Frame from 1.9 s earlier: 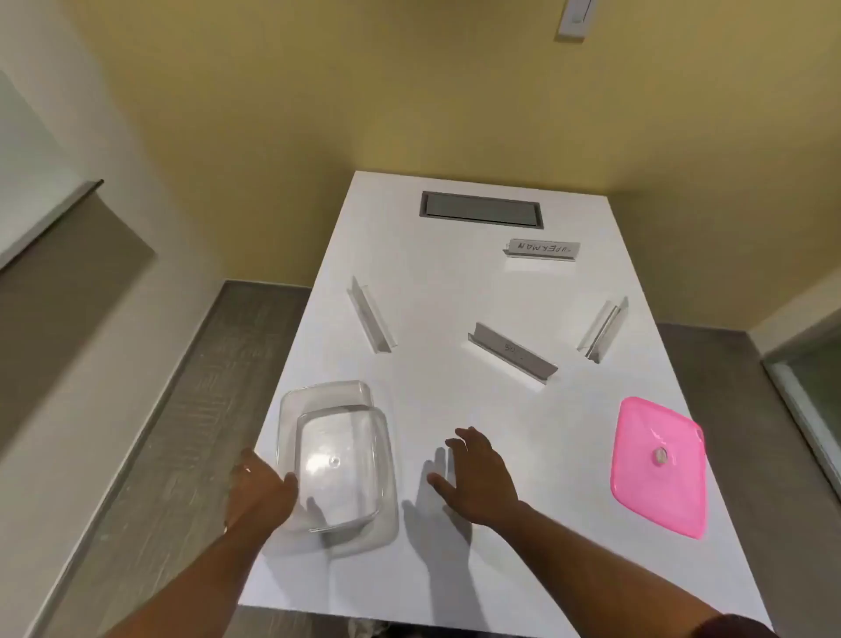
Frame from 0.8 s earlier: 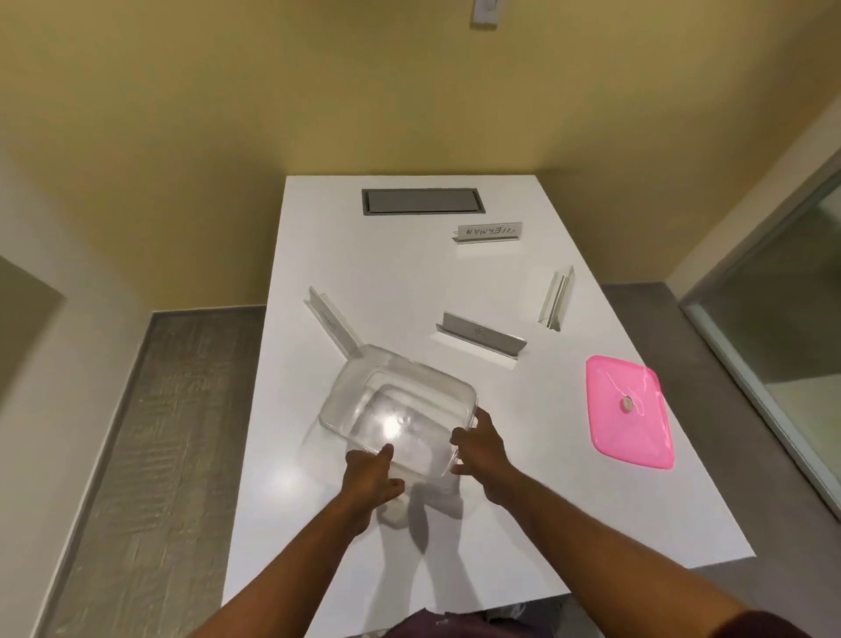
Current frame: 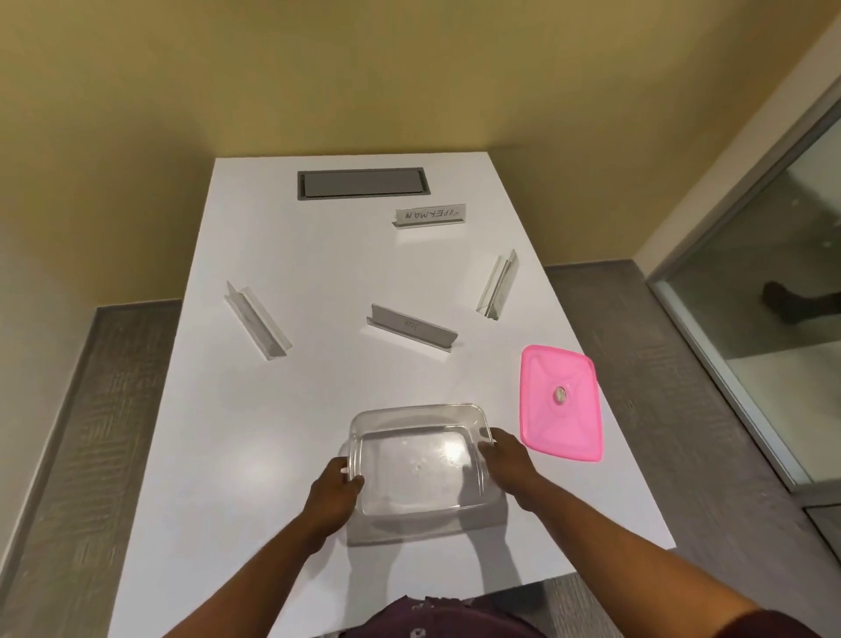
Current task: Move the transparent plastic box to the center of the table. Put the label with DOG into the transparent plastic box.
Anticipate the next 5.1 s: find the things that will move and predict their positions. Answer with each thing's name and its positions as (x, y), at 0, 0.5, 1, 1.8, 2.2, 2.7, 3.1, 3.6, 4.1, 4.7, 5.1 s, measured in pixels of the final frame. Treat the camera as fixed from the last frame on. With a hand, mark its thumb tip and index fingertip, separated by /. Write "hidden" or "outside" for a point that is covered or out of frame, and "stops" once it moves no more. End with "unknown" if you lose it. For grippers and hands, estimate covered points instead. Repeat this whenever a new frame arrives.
DOG label in clear stand: (413, 328) (413, 328) (413, 328) (418, 336) (396, 320) (378, 363) (418, 422) (422, 446) (413, 454) (406, 449) (403, 443)
left hand: (358, 480)/(356, 469) (369, 464)/(350, 466) (352, 336)/(347, 346) (377, 307)/(373, 317) (383, 328)/(368, 333) (386, 372)/(373, 364) (403, 427)/(402, 398) (390, 456)/(396, 426) (368, 467)/(380, 450) (349, 459)/(368, 448) (344, 453)/(362, 440)
right hand: (482, 443)/(475, 438) (463, 418)/(473, 422) (455, 341)/(460, 352) (465, 338)/(460, 336) (451, 354)/(443, 354) (418, 394)/(428, 372) (432, 422)/(419, 373) (449, 442)/(442, 418) (456, 443)/(440, 433) (450, 433)/(433, 430) (468, 454)/(447, 443)

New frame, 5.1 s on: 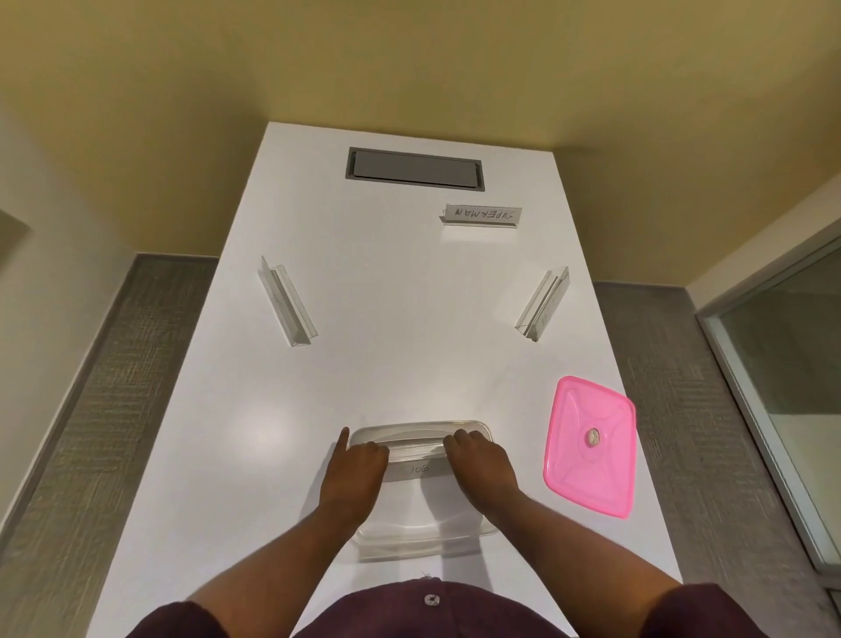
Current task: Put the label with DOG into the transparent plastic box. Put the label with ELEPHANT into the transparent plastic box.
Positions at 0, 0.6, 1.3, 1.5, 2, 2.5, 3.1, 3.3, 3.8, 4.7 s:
ELEPHANT label in clear stand: (286, 303) (286, 303) (286, 303) (281, 299) (310, 304) (398, 360) (432, 440) (435, 457) (425, 465) (419, 466)
left hand: (356, 465)/(376, 452) (393, 451)/(395, 447) (271, 325)/(266, 322) (273, 316)/(275, 316) (314, 302)/(301, 309) (393, 384)/(382, 348) (406, 454)/(423, 416) (398, 465)/(410, 434) (371, 490)/(391, 463) (373, 485)/(387, 462)
right hand: (485, 488)/(465, 472) (429, 417)/(437, 425) (319, 324)/(319, 331) (290, 329)/(300, 329) (328, 342)/(328, 339) (418, 378)/(416, 370) (457, 447)/(450, 415) (462, 463)/(457, 432) (467, 471)/(453, 449) (453, 462)/(440, 435)

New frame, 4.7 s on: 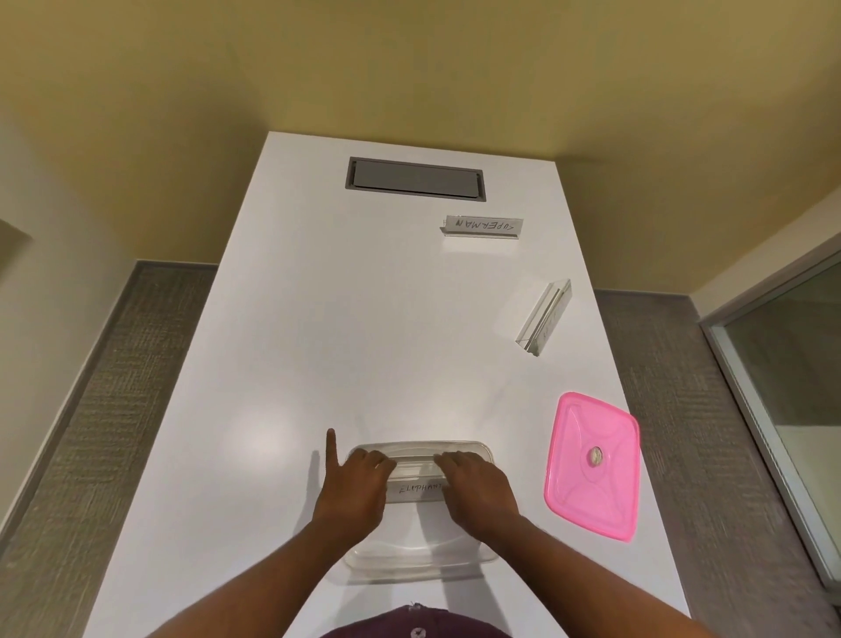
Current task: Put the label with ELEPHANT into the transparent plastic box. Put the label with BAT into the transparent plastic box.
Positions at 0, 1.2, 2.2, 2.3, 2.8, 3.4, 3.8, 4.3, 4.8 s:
BAT label in clear stand: (545, 317) (546, 308) (438, 345) (433, 367) (424, 402) (433, 402) (433, 469) (406, 527) (407, 535)
left hand: (368, 508)/(383, 483) (353, 421)/(339, 386) (369, 314)/(399, 346) (377, 313)/(412, 353) (412, 403)/(431, 403) (430, 436)/(435, 382) (402, 453)/(394, 395) (382, 535)/(381, 498) (347, 523)/(362, 519)
right hand: (451, 484)/(438, 455) (525, 323)/(531, 342) (487, 379)/(472, 360) (486, 380)/(469, 362) (488, 367)/(464, 354) (425, 418)/(435, 401) (450, 488)/(433, 453) (442, 525)/(426, 493) (439, 526)/(425, 500)

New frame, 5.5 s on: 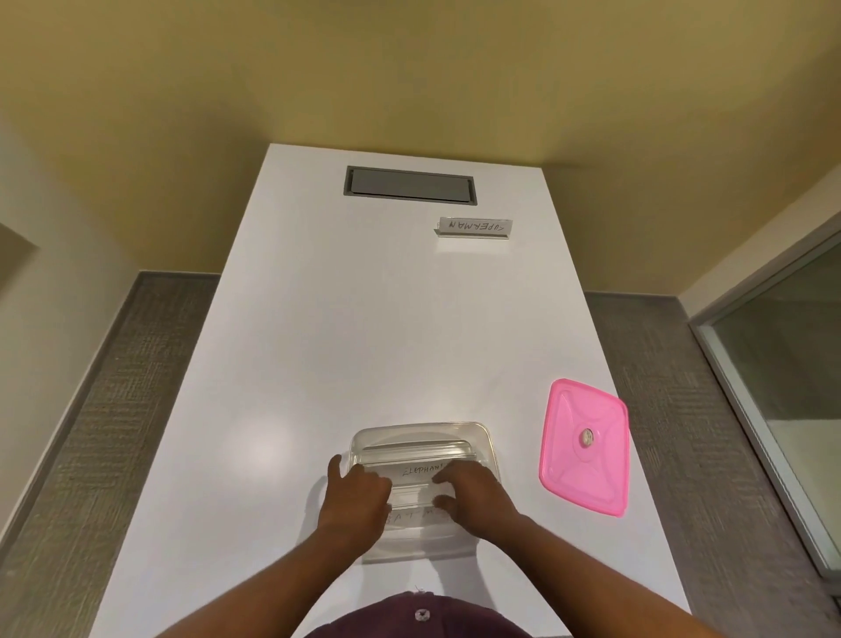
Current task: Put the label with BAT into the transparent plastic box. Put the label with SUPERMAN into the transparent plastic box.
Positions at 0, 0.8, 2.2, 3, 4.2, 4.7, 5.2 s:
SUPERMAN label in clear stand: (474, 228) (474, 228) (446, 242) (428, 347) (427, 509) (421, 515) (419, 515)
left hand: (384, 500)/(378, 492) (375, 353)/(366, 338) (377, 342)/(370, 319) (399, 369)/(394, 340) (398, 508)/(402, 475) (376, 508)/(392, 487) (373, 508)/(388, 487)
right hand: (436, 495)/(434, 474) (469, 300)/(468, 305) (454, 243)/(454, 243) (445, 353)/(443, 354) (467, 495)/(457, 477) (462, 498)/(451, 483) (467, 499)/(452, 486)

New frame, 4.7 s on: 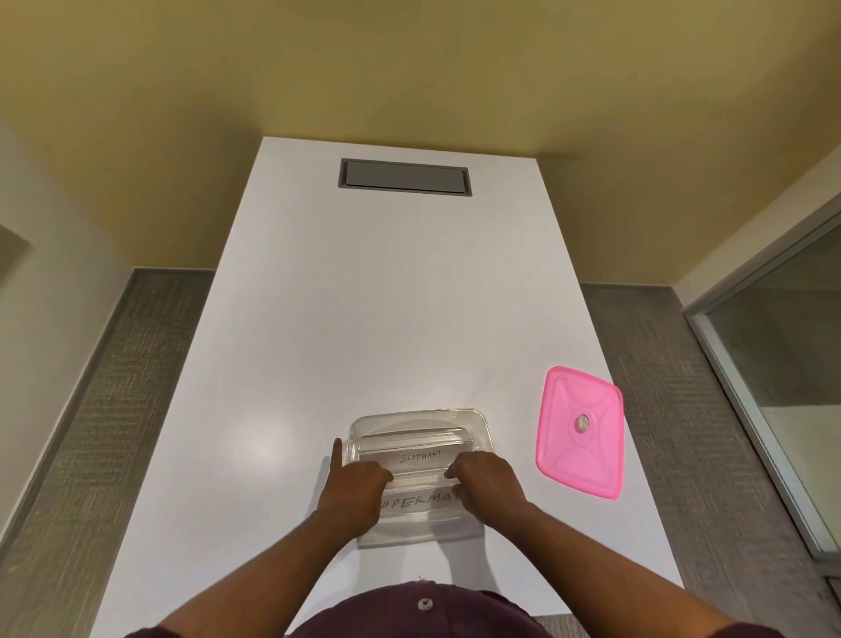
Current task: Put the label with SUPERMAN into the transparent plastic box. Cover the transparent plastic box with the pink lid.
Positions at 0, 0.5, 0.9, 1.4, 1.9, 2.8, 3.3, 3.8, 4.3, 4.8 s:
pink lid: (581, 430) (581, 430) (581, 430) (581, 430) (580, 429) (567, 403) (504, 385) (433, 429) (417, 465) (422, 465)
left hand: (375, 494)/(391, 474) (372, 494)/(386, 474) (388, 497)/(393, 471) (471, 424)/(479, 423) (558, 438)/(526, 434) (554, 425)/(541, 386) (470, 409)/(455, 375) (362, 407)/(369, 386) (356, 421)/(354, 420) (364, 419)/(364, 418)
right hand: (459, 483)/(449, 469) (464, 484)/(449, 471) (448, 487)/(441, 466) (529, 427)/(526, 425) (602, 456)/(617, 446) (609, 441)/(626, 431) (543, 424)/(556, 410) (515, 416)/(508, 406) (496, 469)/(493, 464) (496, 473)/(499, 458)

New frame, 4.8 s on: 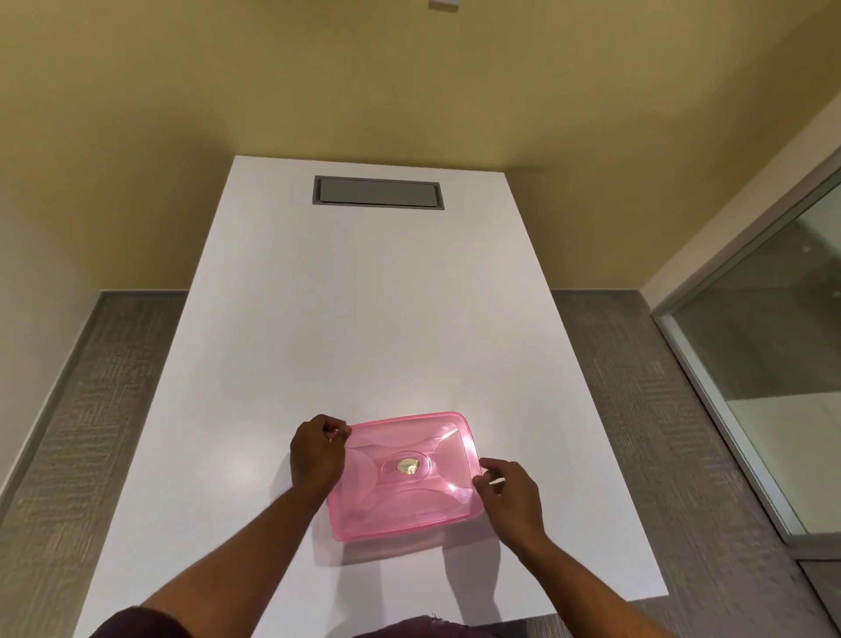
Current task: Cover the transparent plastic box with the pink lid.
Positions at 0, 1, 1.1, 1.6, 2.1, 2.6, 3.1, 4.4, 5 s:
transparent plastic box: (405, 488) (405, 488) (405, 488) (405, 488) (405, 488) (405, 488) (405, 488) (412, 454) (394, 319)
pink lid: (405, 475) (407, 477) (408, 476) (407, 475) (407, 475) (408, 475) (410, 473) (412, 445) (394, 314)
left hand: (345, 432)/(345, 431) (336, 448)/(328, 473) (338, 449)/(329, 473) (338, 448)/(327, 474) (334, 467)/(331, 492) (338, 466)/(330, 484) (343, 452)/(331, 475) (344, 423)/(351, 431) (343, 315)/(343, 311)
right hand: (477, 478)/(480, 463) (481, 489)/(477, 470) (482, 490)/(477, 471) (482, 488)/(478, 477) (478, 457)/(488, 482) (484, 458)/(487, 480) (459, 406)/(471, 435) (471, 432)/(460, 437) (445, 310)/(438, 313)

